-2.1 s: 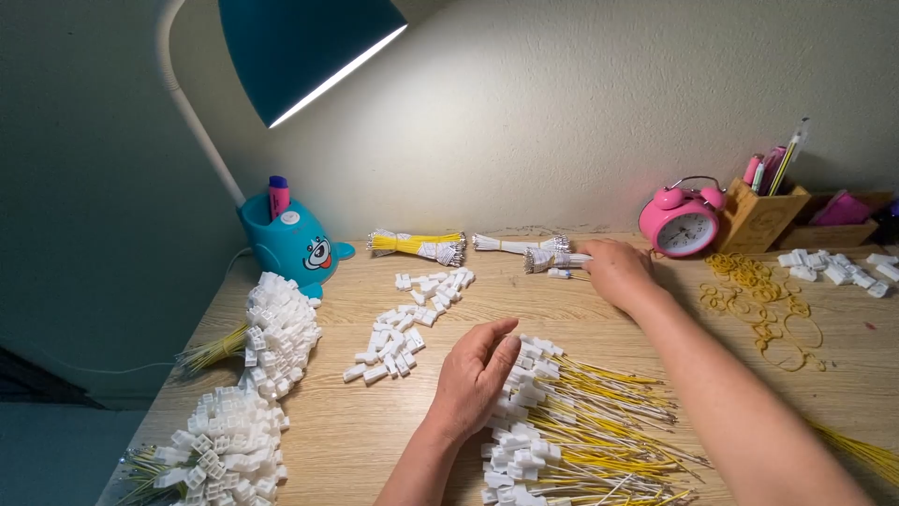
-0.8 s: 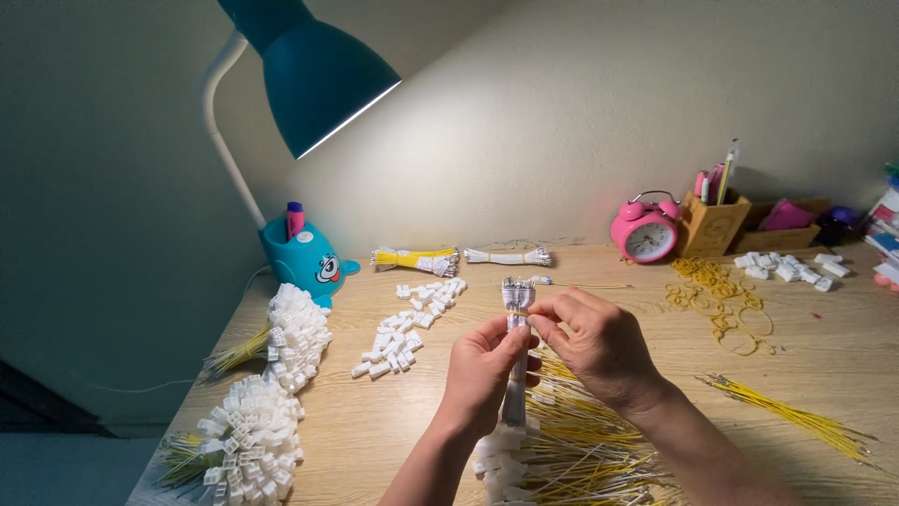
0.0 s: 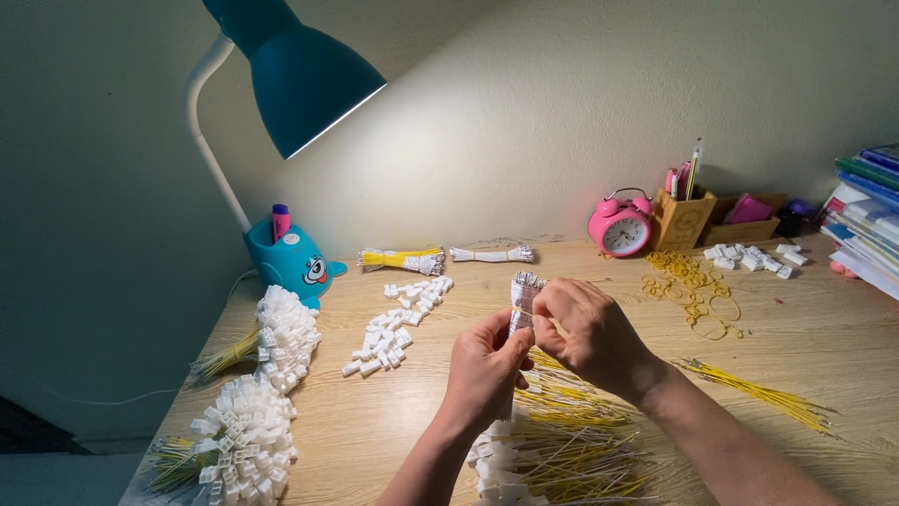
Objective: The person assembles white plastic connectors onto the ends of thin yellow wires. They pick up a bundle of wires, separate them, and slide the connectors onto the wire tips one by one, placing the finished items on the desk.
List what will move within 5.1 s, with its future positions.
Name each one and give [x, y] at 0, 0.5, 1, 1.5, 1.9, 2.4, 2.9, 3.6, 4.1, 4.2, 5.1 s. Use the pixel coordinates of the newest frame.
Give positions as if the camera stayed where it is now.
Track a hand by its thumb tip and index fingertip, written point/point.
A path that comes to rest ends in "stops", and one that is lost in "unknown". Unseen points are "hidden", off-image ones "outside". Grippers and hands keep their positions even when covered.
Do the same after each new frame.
thick bundle of white wires: [521, 323] [517, 315] [543, 319] [496, 330] [494, 332] [530, 309] [451, 320] [484, 337] [482, 318] [491, 313] [531, 330]
yellow rubber band: [531, 313] [522, 307] [554, 288] [511, 298] [511, 289] [537, 271] [579, 287] hidden hidden hidden hidden
white paper wrapper: [524, 298] [524, 294] [551, 314] [501, 290] [499, 291] [537, 302] [444, 274] [486, 294] [469, 286] [471, 292] [447, 305]
left hand: [528, 333]/[542, 327] [510, 328]/[519, 312] [522, 329]/[531, 312] [501, 309]/[514, 304] [500, 310]/[512, 301] [513, 326]/[520, 300] [444, 292]/[458, 288] [478, 313]/[484, 306] [472, 307]/[488, 294] [473, 307]/[486, 293] [416, 310]/[430, 294]
right hand: [543, 316]/[548, 323] [525, 312]/[533, 319] [556, 268]/[557, 270] [521, 314]/[512, 308] [535, 291]/[522, 293] [545, 256]/[542, 259] [579, 276]/[582, 280] [664, 279]/[666, 263] [485, 332]/[479, 342] [490, 332]/[484, 329] [547, 328]/[516, 339]

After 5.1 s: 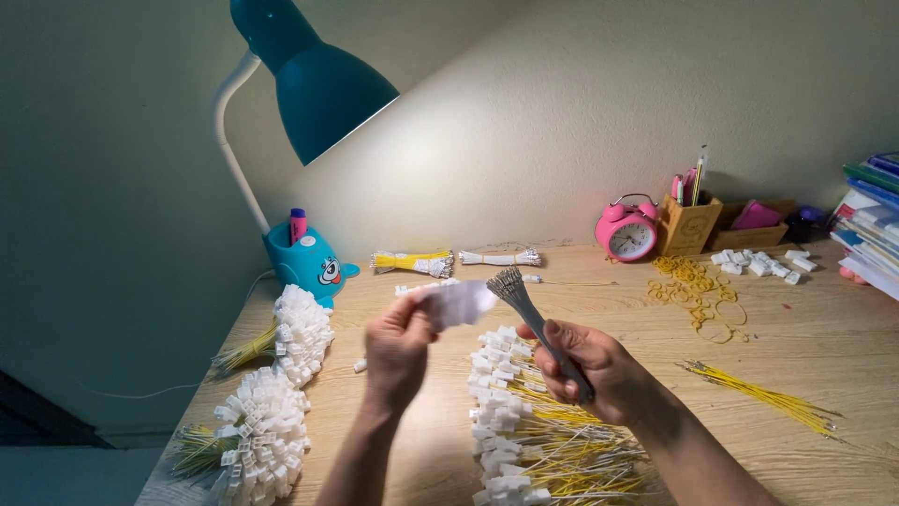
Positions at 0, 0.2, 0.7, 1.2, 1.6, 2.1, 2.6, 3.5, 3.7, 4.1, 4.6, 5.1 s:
thick bundle of white wires: [538, 329] [553, 344] [543, 370] [571, 392] [560, 388] [563, 379] [557, 361] [571, 362] [568, 364] [567, 372] [576, 363] [574, 363]
white paper wrapper: [458, 304] [253, 314] hidden hidden hidden hidden hidden hidden hidden hidden hidden hidden
thin bunch of white wires: hidden hidden hidden hidden hidden [518, 348] [516, 351] [525, 353] [518, 352] [518, 357] [539, 366] [536, 356]
left hand: [428, 308]/[442, 293] [226, 318]/[229, 313] [195, 406]/[189, 382] [543, 361]/[541, 360] [539, 363]/[533, 365] [535, 356]/[532, 369] [538, 362]/[534, 378] [538, 352]/[543, 370] [540, 351]/[541, 375] [532, 357]/[538, 362] [525, 345]/[544, 359] [523, 330]/[530, 338]
right hand: [553, 328]/[523, 338] [556, 349]/[545, 355] [545, 373]/[527, 366] [565, 399]/[551, 396] [555, 397]/[544, 391] [545, 377]/[544, 390] [545, 380]/[540, 382] [546, 353]/[537, 361] [544, 363]/[537, 369] [539, 358]/[533, 367] [553, 344]/[548, 364] [541, 343]/[541, 356]

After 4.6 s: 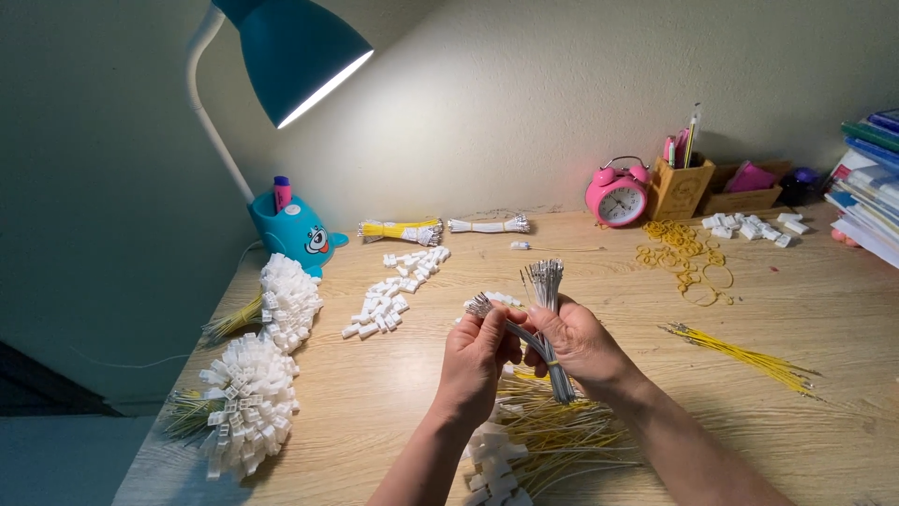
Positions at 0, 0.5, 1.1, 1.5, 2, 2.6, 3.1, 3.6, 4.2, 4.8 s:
thick bundle of white wires: [549, 323] [544, 321] [555, 316] [559, 313] [579, 301] [538, 297] [546, 253] [576, 237] [563, 254] [563, 254]
thin bunch of white wires: [514, 327] [513, 318] [511, 296] [515, 283] [506, 276] [487, 267] [490, 238] [466, 248] [511, 291] [531, 313]
left hand: [501, 307]/[520, 321] [501, 292]/[507, 300] [489, 257]/[497, 268] [492, 237]/[505, 253] [476, 238]/[489, 251] [469, 237]/[477, 248] [474, 209]/[485, 219] [431, 214]/[440, 220] [489, 253]/[495, 260] [510, 311]/[508, 310]
right hand: [529, 306]/[525, 325] [515, 304]/[516, 317] [531, 304]/[531, 315] [540, 301]/[536, 313] [565, 287]/[560, 304] [531, 335]/[525, 323] [547, 286]/[543, 282] [582, 260]/[577, 242] [510, 251]/[503, 247] [534, 319]/[534, 335]

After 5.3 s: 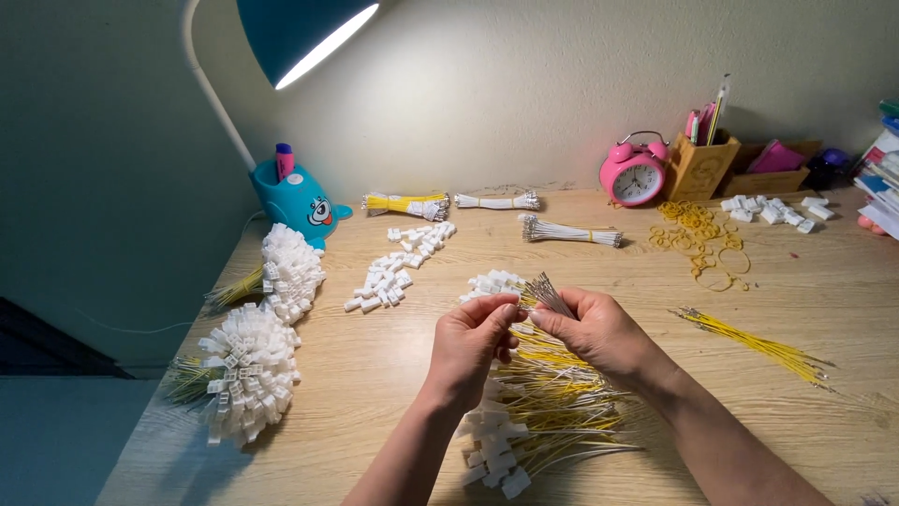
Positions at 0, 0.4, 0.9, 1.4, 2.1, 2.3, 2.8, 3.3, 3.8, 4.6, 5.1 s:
thin bunch of white wires: [556, 302] [614, 293] [616, 290] [584, 315] [584, 310] [579, 317] [577, 380] [571, 373] [566, 377] [565, 384] [554, 397]
pile of yellow and white wires with connectors: [537, 384] [537, 384] [534, 319] [520, 307] stops
handful of white plastic connectors: [427, 238] [427, 238] [427, 238] [424, 234] [417, 239] [404, 269] [381, 343] [377, 354] stops
left hand: [514, 306]/[516, 297] [559, 459]/[549, 373] [529, 397]/[550, 370] [437, 256]/[429, 228] [444, 240]/[443, 242] [433, 275]/[430, 277] [412, 357]/[414, 366] [481, 362]/[491, 358] [489, 368]/[494, 363] [491, 376]/[495, 374] [494, 376]/[498, 384]
right hand: [529, 314]/[538, 320] [584, 277]/[585, 287] [585, 278]/[583, 282] [558, 303]/[551, 305] [561, 303]/[552, 300] [553, 308]/[545, 310] [540, 378]/[548, 388] [540, 384]/[549, 396] [537, 388]/[553, 404] [543, 396]/[573, 415] [547, 406]/[541, 404]

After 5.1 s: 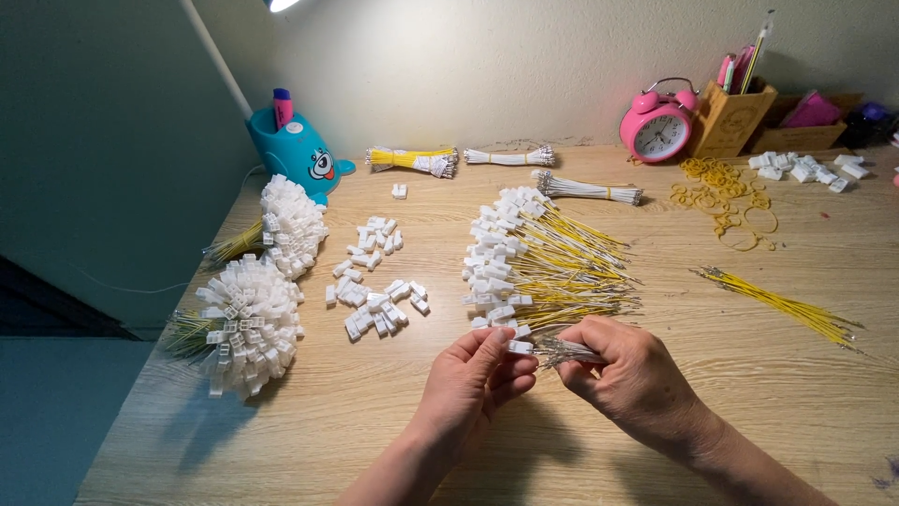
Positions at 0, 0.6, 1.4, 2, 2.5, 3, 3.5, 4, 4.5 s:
thin bunch of white wires: [573, 353] [578, 343] [575, 351] [563, 354] [689, 281] [599, 291] [588, 314] [587, 325] [579, 333]
white plastic connector: [520, 347] [520, 349] [533, 360] [532, 364] [502, 404] [516, 396] stops
white plastic connector: hidden hidden hidden hidden hidden hidden [504, 321] [525, 338] [523, 346]
left hand: [509, 331]/[512, 340] [510, 334]/[515, 342] [522, 346]/[523, 353] [522, 349]/[523, 356] [523, 396]/[522, 403] [429, 290]/[416, 306] [509, 325]/[513, 316] [524, 349]/[522, 335] [518, 348]/[523, 333]
right hand: [565, 362]/[559, 360] [554, 353]/[582, 374] [561, 365]/[572, 375] [548, 363]/[568, 386] [659, 280]/[637, 275] [567, 309]/[566, 316] [555, 330]/[556, 342] [558, 336]/[577, 358] [554, 342]/[594, 363]

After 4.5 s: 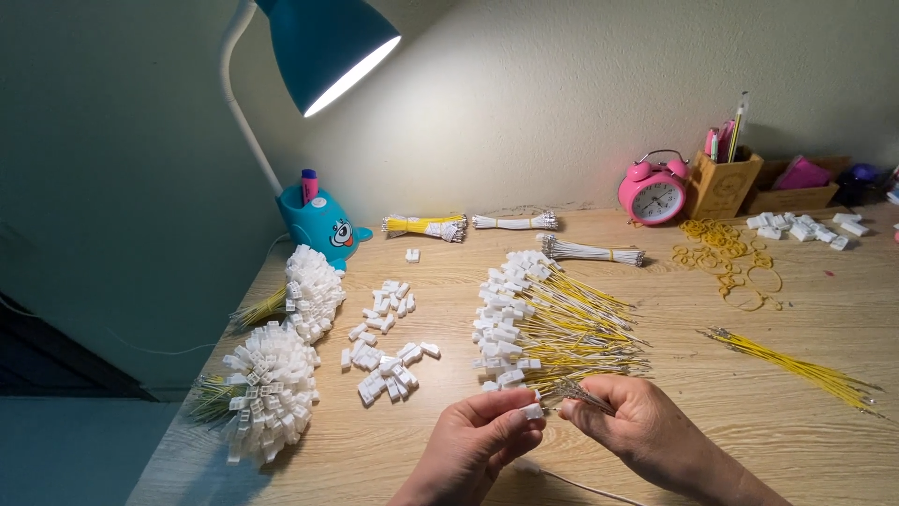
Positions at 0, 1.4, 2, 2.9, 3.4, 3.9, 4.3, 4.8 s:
thin bunch of white wires: [586, 398] [578, 402] [576, 405] [574, 403] [576, 404] [569, 409] [574, 403] [578, 400]

